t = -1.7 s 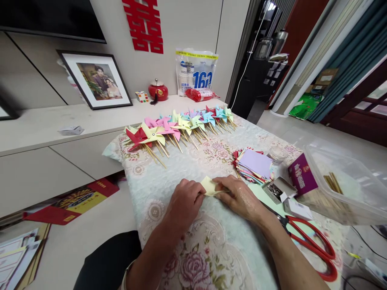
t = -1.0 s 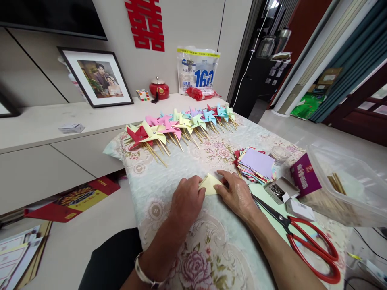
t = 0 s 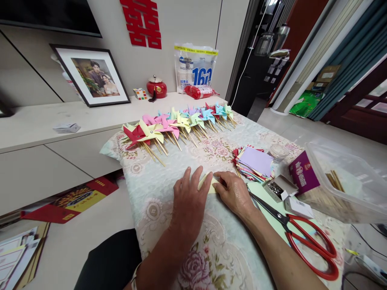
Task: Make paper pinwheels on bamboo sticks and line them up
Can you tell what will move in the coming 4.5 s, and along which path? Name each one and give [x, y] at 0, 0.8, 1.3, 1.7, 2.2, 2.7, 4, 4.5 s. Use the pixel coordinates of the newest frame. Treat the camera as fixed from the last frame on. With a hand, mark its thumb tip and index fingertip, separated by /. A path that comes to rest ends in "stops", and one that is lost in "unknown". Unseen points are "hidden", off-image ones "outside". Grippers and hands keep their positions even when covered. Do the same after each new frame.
pale yellow folded paper: [210, 184] [209, 183] [209, 183] [208, 184] [208, 185] [208, 186] [206, 186] [207, 194]
left hand: [200, 189]/[211, 176] [203, 199]/[210, 188] [204, 203]/[210, 190] [202, 205]/[208, 193] [204, 205]/[205, 194] [203, 202]/[207, 193] [202, 188]/[201, 183] [191, 200]/[203, 194]
right hand: [217, 184]/[214, 176] [218, 184]/[215, 175] [214, 189]/[213, 176] [211, 190]/[213, 173] [217, 189]/[214, 174] [217, 187]/[215, 176] [224, 186]/[215, 169] [218, 193]/[212, 195]

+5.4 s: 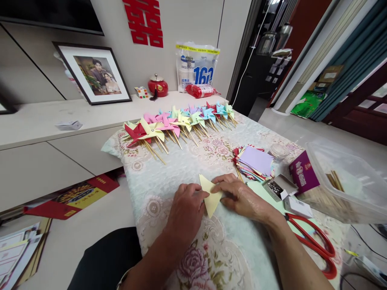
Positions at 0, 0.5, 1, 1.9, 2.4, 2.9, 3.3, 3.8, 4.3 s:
left hand: [198, 202]/[209, 196] [199, 203]/[207, 195] [199, 204]/[208, 196] [196, 207]/[208, 193] [198, 204]/[207, 195] [195, 198]/[204, 199] [198, 208]/[208, 197] [196, 211]/[208, 192] [199, 201]/[207, 197]
right hand: [228, 199]/[211, 193] [219, 191]/[214, 188] [217, 186]/[215, 187] [217, 187]/[218, 188] [216, 189]/[209, 189] [220, 188]/[209, 191] stops

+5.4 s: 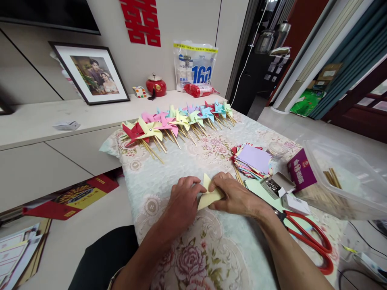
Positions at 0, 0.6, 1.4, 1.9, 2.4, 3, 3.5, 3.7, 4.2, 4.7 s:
pale yellow folded paper: [208, 194] [207, 184] [207, 184] [207, 183] [207, 182] [208, 181] stops
left hand: [192, 197]/[206, 193] [198, 195]/[205, 193] [201, 189]/[204, 191] [197, 191]/[203, 186] [191, 194]/[206, 193] [196, 198]/[205, 195] stops
right hand: [213, 207]/[211, 193] [210, 194]/[211, 195] [209, 185]/[220, 194] [210, 184]/[218, 192] [210, 184]/[218, 191] [212, 188]/[217, 189] [212, 190]/[216, 188] [212, 190]/[217, 188] [214, 191]/[216, 187] [217, 192]/[217, 187]

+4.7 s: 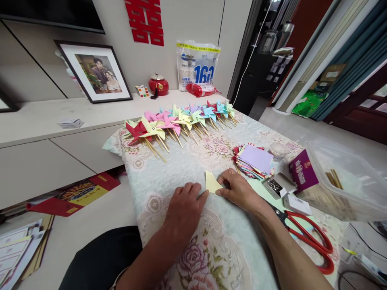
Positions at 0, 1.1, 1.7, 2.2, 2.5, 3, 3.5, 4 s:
pale yellow folded paper: [211, 183] [205, 176] [202, 187] [207, 191] [208, 192] [210, 195] [210, 197] [212, 193]
left hand: [200, 198]/[207, 192] [197, 176]/[199, 174] [203, 184]/[200, 178] [206, 188]/[203, 183] [209, 189]/[205, 185] [209, 190]/[205, 187] [210, 191]/[206, 187] [208, 183]/[208, 191]
right hand: [218, 191]/[219, 186] [216, 181]/[215, 183] [216, 181]/[211, 183] [208, 184]/[210, 169] [209, 184]/[210, 170] [209, 182]/[212, 189] [208, 183]/[212, 190] [210, 181]/[215, 186]

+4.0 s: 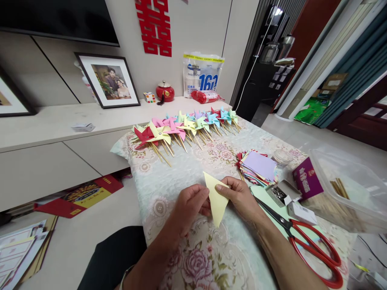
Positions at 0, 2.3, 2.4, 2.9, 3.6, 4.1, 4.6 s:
pale yellow folded paper: [216, 198] [228, 187] [227, 188] [220, 192] [212, 187] [214, 178] [218, 179]
left hand: [213, 188]/[212, 196] [188, 187]/[186, 175] [213, 175]/[211, 169] [221, 188]/[216, 185] [212, 184]/[208, 181] [214, 180]/[212, 184] [218, 190]/[217, 186]
right hand: [215, 186]/[219, 192] [229, 176]/[231, 182] [229, 176]/[231, 183] [222, 182]/[225, 188] [221, 191]/[213, 184] [221, 186]/[219, 188] [222, 182]/[224, 188]

